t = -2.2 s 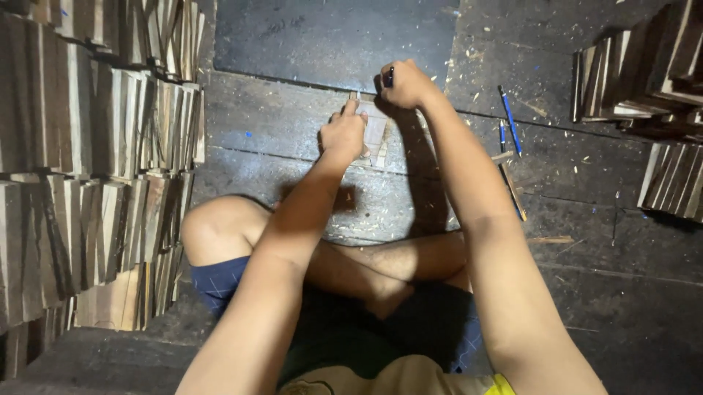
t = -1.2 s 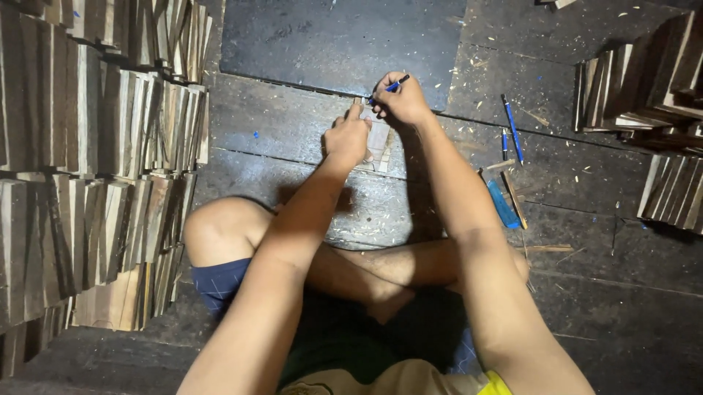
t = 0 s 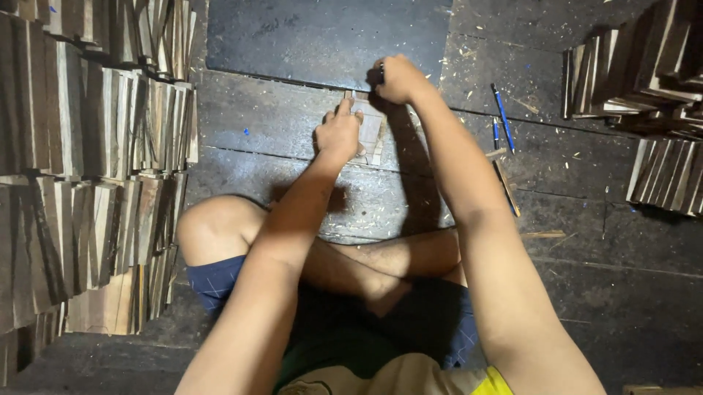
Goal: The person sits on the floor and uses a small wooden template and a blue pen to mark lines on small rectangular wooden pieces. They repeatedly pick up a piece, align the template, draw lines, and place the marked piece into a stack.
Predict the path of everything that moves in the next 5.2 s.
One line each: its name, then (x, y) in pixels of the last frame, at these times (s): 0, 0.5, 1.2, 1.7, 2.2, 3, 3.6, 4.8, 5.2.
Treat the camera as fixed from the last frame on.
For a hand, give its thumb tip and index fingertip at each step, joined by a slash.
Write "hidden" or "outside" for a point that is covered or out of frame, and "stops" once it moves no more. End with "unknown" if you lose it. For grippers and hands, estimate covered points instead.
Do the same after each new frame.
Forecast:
blue pen with black tip: (381, 75) (379, 77) (405, 115) (347, 129) (353, 123) (353, 136) (366, 89) (362, 139) (362, 145)
thin lined template: (366, 128) (367, 130) (358, 127) (353, 110) (350, 103) (385, 100) (373, 131) (392, 105) (381, 113)
dark-grained wooden piece: (367, 133) (368, 132) (362, 126) (358, 119) (358, 119) (387, 114) (378, 129) (392, 118) (383, 126)
left hand: (361, 152)/(361, 119) (362, 151)/(363, 117) (392, 166)/(375, 133) (394, 144)/(368, 131) (395, 137)/(364, 127) (424, 140)/(405, 134) (404, 156)/(397, 141) (398, 155)/(394, 154) (410, 161)/(405, 148)
right hand: (384, 87)/(377, 82) (381, 91)/(381, 93) (389, 120)/(397, 109) (341, 143)/(341, 138) (345, 131)/(343, 127) (348, 149)/(343, 143) (362, 99)/(359, 94) (353, 152)/(353, 147) (351, 156)/(351, 151)

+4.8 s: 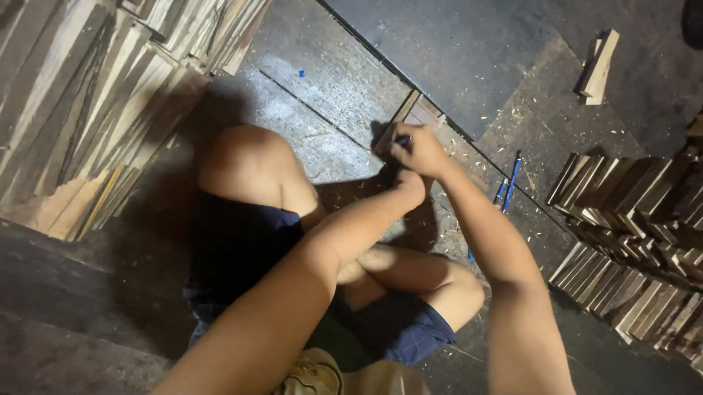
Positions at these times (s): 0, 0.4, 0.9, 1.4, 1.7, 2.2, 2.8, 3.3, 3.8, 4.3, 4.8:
blue pen with black tip: (402, 140) (401, 147) (401, 142) (462, 132) (469, 222) (464, 222) (468, 221) (454, 230) (455, 232) (452, 224) (453, 214)
thin lined template: (422, 118) (418, 123) (418, 120) (413, 137) (422, 132) (371, 102) (358, 112) stops
dark-grained wooden piece: (411, 128) (407, 133) (406, 132) (408, 137) (408, 135) (408, 135) (441, 159) (500, 267) (495, 297) (489, 296) (228, 294)
left hand: (400, 164)/(397, 162) (417, 177)/(415, 163) (414, 163)/(410, 165) (417, 182)/(420, 169) (418, 164)/(429, 150) (380, 127)/(378, 109) (438, 165)/(433, 150) (481, 250)/(518, 252) (472, 283)/(506, 274) (463, 282)/(496, 258) (207, 257)/(214, 229)
right hand: (387, 149)/(389, 143) (385, 151)/(387, 146) (397, 129)/(398, 125) (446, 117)/(446, 123) (476, 213)/(466, 215) (470, 212)/(459, 218) (470, 213)/(462, 212) (449, 216)/(448, 220) (446, 219)/(446, 224) (448, 214)/(446, 216) (445, 198)/(445, 204)

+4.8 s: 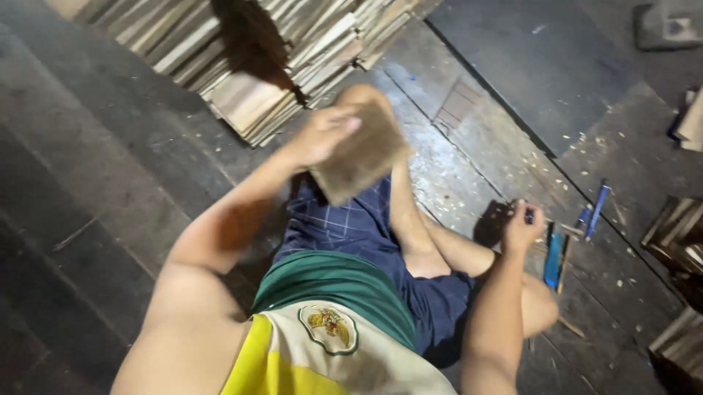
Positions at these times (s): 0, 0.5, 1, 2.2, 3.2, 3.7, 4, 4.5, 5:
blue pen with black tip: (528, 215) (523, 213) (518, 213) outside outside (648, 301) (598, 262) (535, 213) (489, 177)
thin lined template: (456, 106) (456, 106) (456, 106) (456, 106) (456, 106) (456, 106) (458, 103) (466, 106) (496, 132)
dark-grained wooden piece: (358, 154) (268, 117) (267, 105) hidden hidden (231, 98) stops
pale wooden piece: hidden hidden hidden hidden outside (656, 250) (507, 157) (501, 142) (500, 147)
left hand: (356, 122)/(363, 109) (265, 108)/(251, 79) (271, 140)/(258, 93) (342, 143)/(307, 108) (424, 114)/(427, 84) (454, 125)/(462, 88) (456, 136)/(456, 101) (468, 134)/(457, 109) (484, 160)/(485, 137)
right hand: (522, 198)/(522, 204) (519, 200)/(521, 205) (507, 200)/(513, 204) outside outside (626, 263)/(671, 291) (482, 162)/(515, 166) (463, 148)/(492, 160) (478, 169)/(499, 165)

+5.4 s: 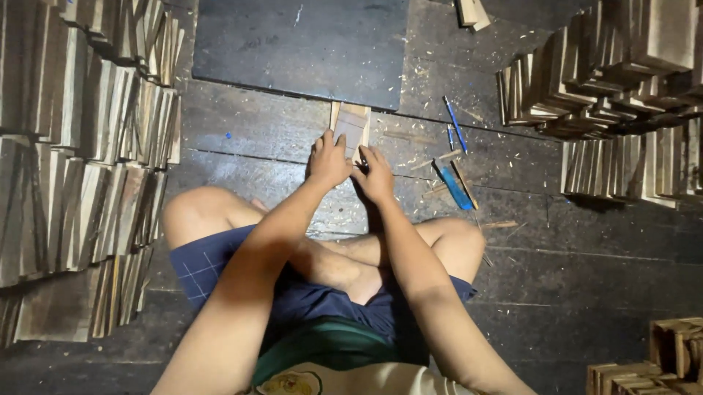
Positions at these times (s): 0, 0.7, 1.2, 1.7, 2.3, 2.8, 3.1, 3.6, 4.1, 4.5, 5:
blue pen with black tip: (364, 166) (360, 163) (365, 166) (361, 166) (396, 153) (395, 125) (385, 121) (380, 166) (380, 161) (389, 115) (388, 133)
left hand: (350, 161)/(343, 137) (332, 166)/(340, 140) (335, 167)/(340, 145) (338, 167)/(340, 145) (351, 155)/(353, 135) (351, 140)/(352, 139) (350, 147)/(350, 141) (348, 145)/(352, 143) (347, 146)/(352, 144) stops
right hand: (350, 171)/(361, 145) (357, 166)/(360, 146) (358, 167)/(361, 150) (354, 166)/(361, 150) (390, 147)/(391, 142) (386, 121)/(394, 123) (378, 117)/(384, 119) (371, 165)/(381, 167) (369, 162)/(378, 163) (380, 112)/(389, 116) (377, 133)/(384, 135)

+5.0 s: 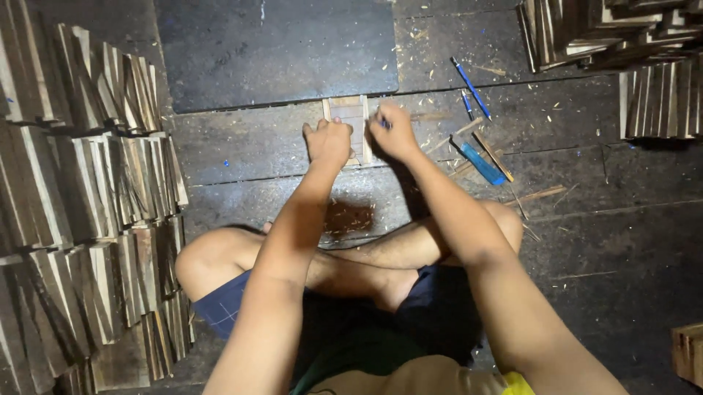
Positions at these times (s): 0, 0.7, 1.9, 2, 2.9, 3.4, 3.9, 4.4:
blue pen with black tip: (383, 122) (379, 107) (361, 174) (358, 179) (361, 175) (357, 179) stops
left hand: (347, 149)/(351, 139) (348, 149)/(350, 138) (342, 154)/(340, 133) (341, 152)/(340, 135) (340, 139)/(339, 136) stops
right hand: (372, 124)/(380, 126) (369, 107)/(378, 109) (356, 171)/(366, 178) stops

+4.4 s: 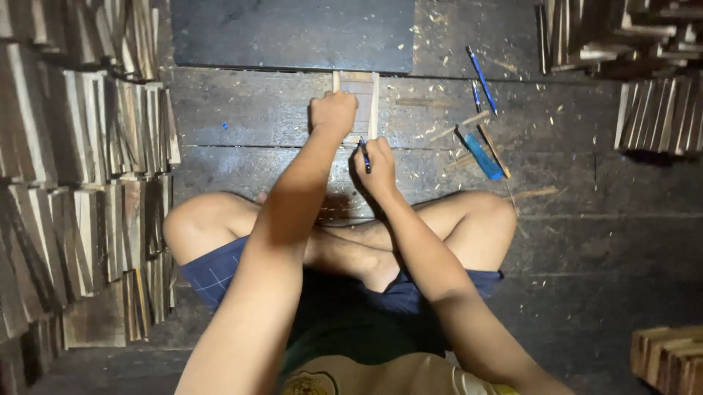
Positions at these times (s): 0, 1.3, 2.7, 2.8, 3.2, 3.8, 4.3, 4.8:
blue pen with black tip: (365, 157) (402, 104) (369, 58) (372, 60) (387, 48) (381, 44) (368, 45) (377, 48)
left hand: (345, 109)/(346, 115) (374, 140)/(361, 108) (367, 133)/(361, 105) (366, 132)/(361, 104) (358, 132)/(362, 102) (359, 130)/(363, 102) (359, 130)/(364, 101) (361, 130)/(365, 116)
right hand: (360, 148)/(367, 158) (393, 100)/(398, 98) (355, 59)/(360, 60) (359, 65)/(363, 64) (374, 61)/(384, 56) (373, 60)/(378, 55) (372, 62)/(367, 60) (369, 63)/(375, 58)

